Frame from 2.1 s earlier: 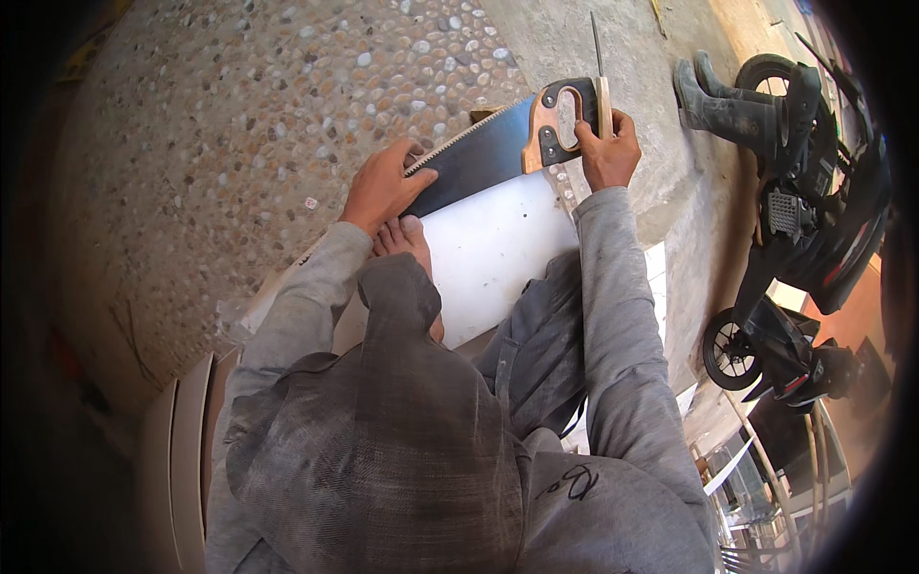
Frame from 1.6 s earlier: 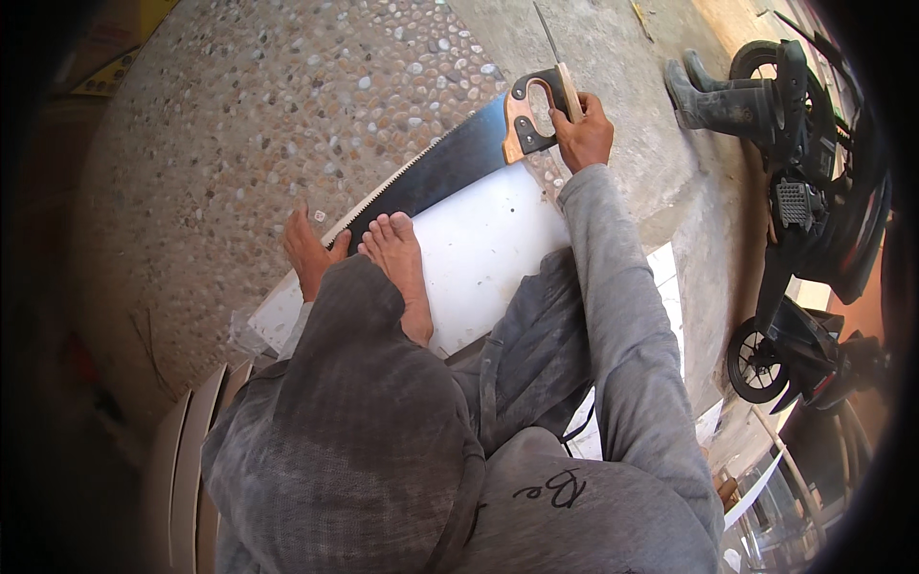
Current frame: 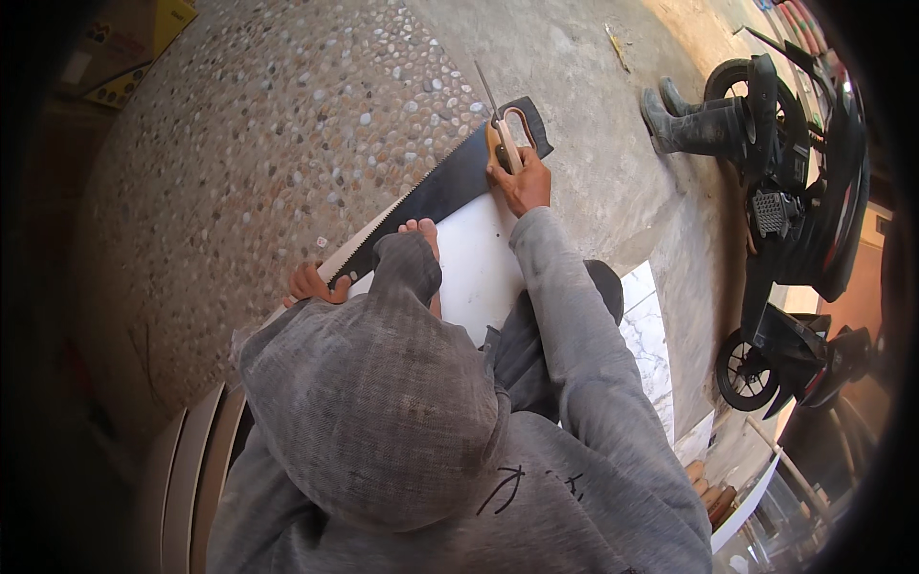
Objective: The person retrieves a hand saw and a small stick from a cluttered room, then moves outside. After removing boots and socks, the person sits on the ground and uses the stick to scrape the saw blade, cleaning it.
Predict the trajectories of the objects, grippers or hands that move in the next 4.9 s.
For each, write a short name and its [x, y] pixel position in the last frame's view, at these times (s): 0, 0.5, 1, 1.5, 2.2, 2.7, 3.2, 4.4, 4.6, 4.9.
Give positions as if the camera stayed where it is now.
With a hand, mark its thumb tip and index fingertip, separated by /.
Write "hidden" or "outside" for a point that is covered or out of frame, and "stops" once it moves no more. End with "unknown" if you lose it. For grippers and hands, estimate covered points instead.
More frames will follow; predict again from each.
thin metal file with wooden handle: [500, 121] [507, 140] [523, 141] [535, 162] [528, 181] [518, 184] hidden [515, 192] stops
left hand: [330, 281]/[312, 262] [340, 246]/[323, 226] [463, 133]/[476, 146] [463, 130]/[477, 143] [467, 136]/[475, 146] [466, 139]/[472, 148] stops
right hand: [491, 167]/[510, 158] [502, 174]/[513, 160] [509, 178]/[520, 168] [538, 197]/[547, 184] [543, 217]/[549, 200] [543, 216]/[545, 201] unknown

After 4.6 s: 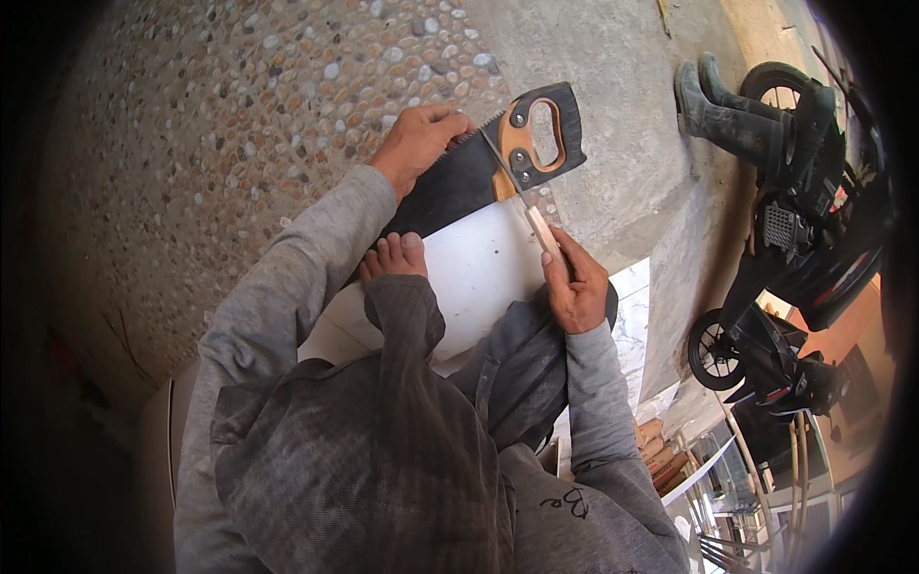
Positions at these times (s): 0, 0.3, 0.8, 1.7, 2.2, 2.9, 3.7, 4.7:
thin metal file with wooden handle: [526, 202] [524, 201] [527, 196] [534, 194] [532, 194] [528, 201] [548, 206] [545, 206]

